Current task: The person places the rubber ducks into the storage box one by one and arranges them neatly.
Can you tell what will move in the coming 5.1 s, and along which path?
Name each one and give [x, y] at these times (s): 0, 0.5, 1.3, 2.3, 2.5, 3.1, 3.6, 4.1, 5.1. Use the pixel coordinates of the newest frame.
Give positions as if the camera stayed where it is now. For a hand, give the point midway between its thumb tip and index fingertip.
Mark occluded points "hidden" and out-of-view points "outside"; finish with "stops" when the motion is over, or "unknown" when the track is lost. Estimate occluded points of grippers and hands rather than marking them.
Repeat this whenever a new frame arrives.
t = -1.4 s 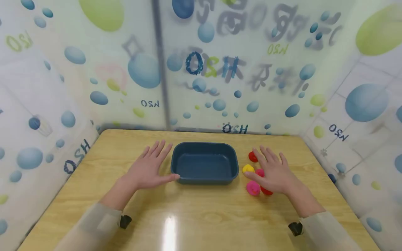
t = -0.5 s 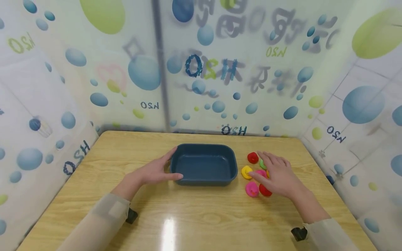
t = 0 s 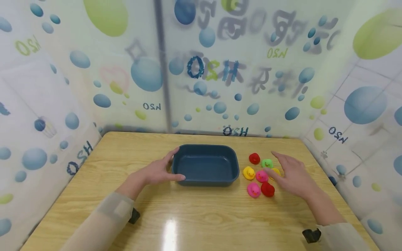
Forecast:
green rubber duck: hidden [287, 182] [286, 181] [229, 160] [212, 160] [189, 163] [187, 162] stops
right hand: [265, 161] [285, 170] [284, 183] [227, 162] [209, 162] [187, 164] [184, 162] stops

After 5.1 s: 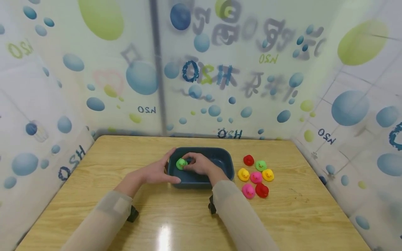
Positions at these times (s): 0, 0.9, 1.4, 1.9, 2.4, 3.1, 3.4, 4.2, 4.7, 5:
yellow rubber duck: [268, 175] [268, 175] [268, 175] [268, 175] [268, 175] [269, 174] [269, 174] [270, 173] [266, 169] [257, 167]
right hand: [179, 164] [198, 158] [231, 165] [263, 175] [270, 175] [267, 173] [268, 174] [270, 175] [265, 172] [256, 170]

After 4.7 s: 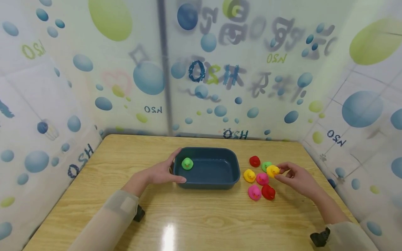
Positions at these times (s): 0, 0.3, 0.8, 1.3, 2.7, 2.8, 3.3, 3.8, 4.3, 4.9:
yellow rubber duck: [273, 171] [264, 168] [244, 164] [225, 163] [200, 163] stops
right hand: [271, 173] [262, 171] [243, 166] [224, 165] [198, 164] [198, 164] [198, 164] [198, 163] [198, 164] [207, 158]

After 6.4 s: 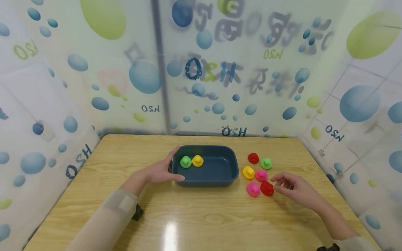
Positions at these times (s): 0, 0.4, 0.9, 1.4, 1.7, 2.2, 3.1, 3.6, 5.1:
red rubber duck: [267, 188] [267, 188] [267, 188] [268, 187] [265, 180] [249, 172] [219, 162] [211, 161] [208, 160]
right hand: [269, 185] [270, 189] [267, 190] [267, 189] [264, 183] [248, 175] [217, 163] [209, 162] [208, 161]

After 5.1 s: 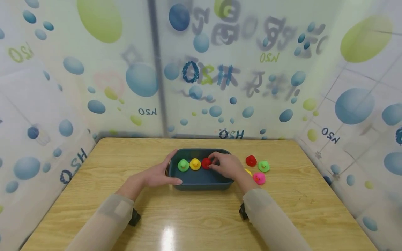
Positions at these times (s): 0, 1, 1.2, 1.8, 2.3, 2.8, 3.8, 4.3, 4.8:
right hand: [205, 164] [206, 164] [206, 161] [232, 165] [256, 176] [260, 180] [260, 179] [259, 181] [260, 175]

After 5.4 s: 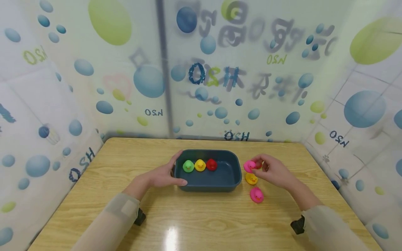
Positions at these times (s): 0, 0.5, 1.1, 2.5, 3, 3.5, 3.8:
pink rubber duck: [250, 166] [233, 161] [224, 162] [222, 164] stops
right hand: [248, 168] [232, 163] [222, 162] stops

